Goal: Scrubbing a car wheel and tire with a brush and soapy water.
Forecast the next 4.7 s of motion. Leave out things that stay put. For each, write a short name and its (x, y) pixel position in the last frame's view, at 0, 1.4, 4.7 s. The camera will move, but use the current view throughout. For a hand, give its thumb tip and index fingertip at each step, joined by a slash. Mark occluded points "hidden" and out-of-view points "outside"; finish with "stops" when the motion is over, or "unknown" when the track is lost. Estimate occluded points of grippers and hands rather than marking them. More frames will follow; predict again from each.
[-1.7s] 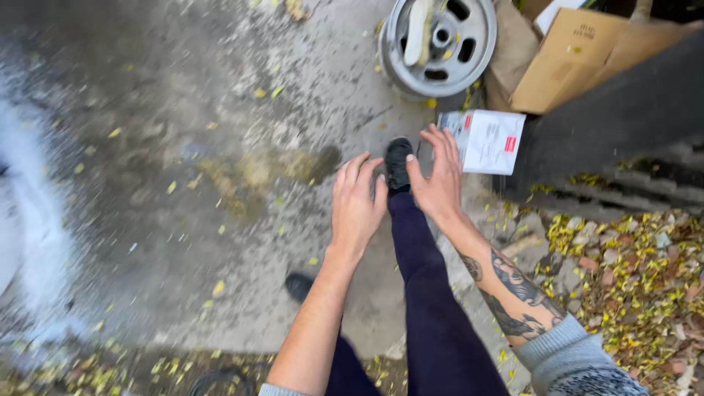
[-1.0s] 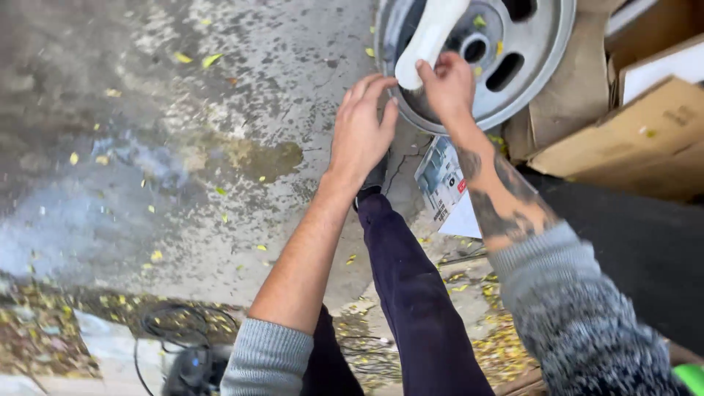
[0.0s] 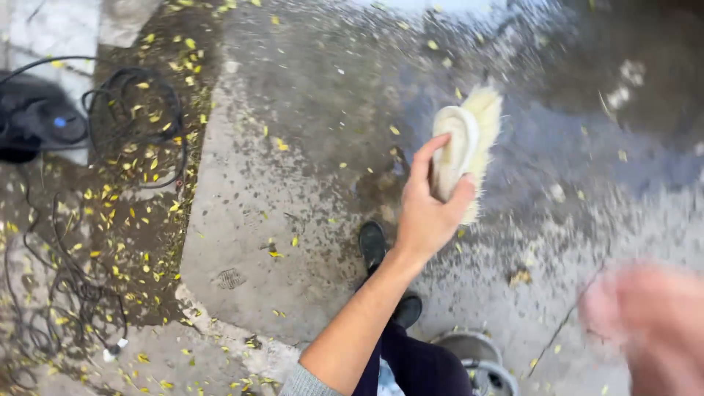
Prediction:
white scrub brush: (464, 154) (173, 60) (199, 77)
left hand: (461, 180)/(436, 138) (207, 60)/(184, 48) (244, 67)/(215, 57)
right hand: (622, 287)/(621, 272) (333, 71)/(337, 30) unknown

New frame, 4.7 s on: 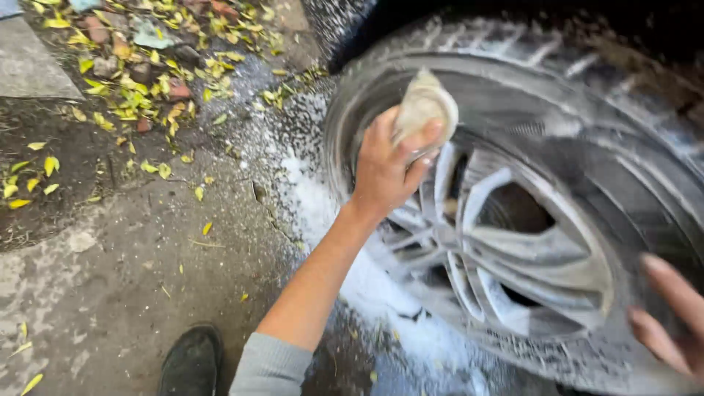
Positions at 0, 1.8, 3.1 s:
white scrub brush: (424, 119) (695, 383) (601, 367)
left hand: (411, 140)/(410, 108) (674, 381)/outside (588, 367)/(624, 378)

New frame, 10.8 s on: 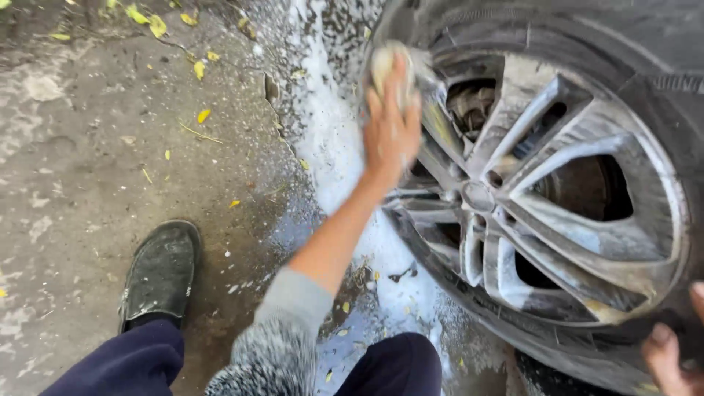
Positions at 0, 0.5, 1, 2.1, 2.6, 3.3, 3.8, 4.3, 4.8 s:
white scrub brush: (396, 88) (448, 175) (433, 92) (457, 196) (478, 145) (466, 188) (503, 141) (530, 30) (521, 70)
left hand: (427, 121)/(403, 85) (457, 170)/(444, 129) (458, 118)/(446, 78) (479, 204)/(479, 167) (498, 169)/(505, 126) (486, 201)/(488, 164) (520, 169)/(539, 129) (547, 77)/(541, 14) (545, 127)/(545, 63)

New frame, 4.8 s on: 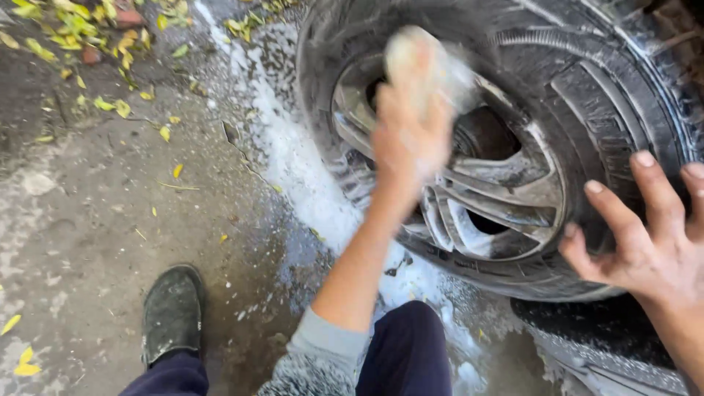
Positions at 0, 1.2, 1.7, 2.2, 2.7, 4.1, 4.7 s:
white scrub brush: (424, 79) (407, 137) (415, 61) (361, 85) (449, 86) (412, 105) (407, 172)
left hand: (457, 116)/(439, 70) (428, 146)/(403, 117) (424, 71)/(396, 36) (386, 66)/(362, 38) (460, 98)/(435, 50) (415, 85)/(388, 69) (414, 157)/(386, 132)
right hand: (576, 231)/(596, 190) (645, 205)/(607, 206) (653, 188)/(614, 193) (638, 187)/(599, 190) (660, 204)/(610, 211) (666, 213)/(643, 211) (653, 217)/(632, 219)

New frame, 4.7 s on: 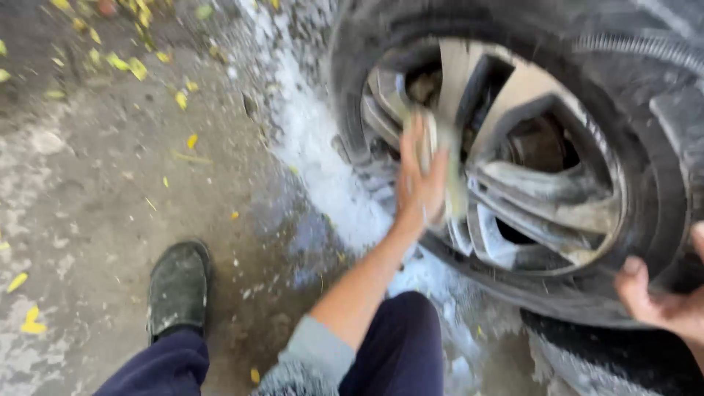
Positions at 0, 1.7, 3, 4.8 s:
white scrub brush: (433, 165) (466, 78) (597, 173) (512, 171)
left hand: (445, 149)/(417, 116) (553, 57)/outside (635, 225)/(620, 160) (544, 193)/(537, 147)
right hand: (686, 246)/(663, 246) (637, 267)/outside (663, 308)/outside unknown

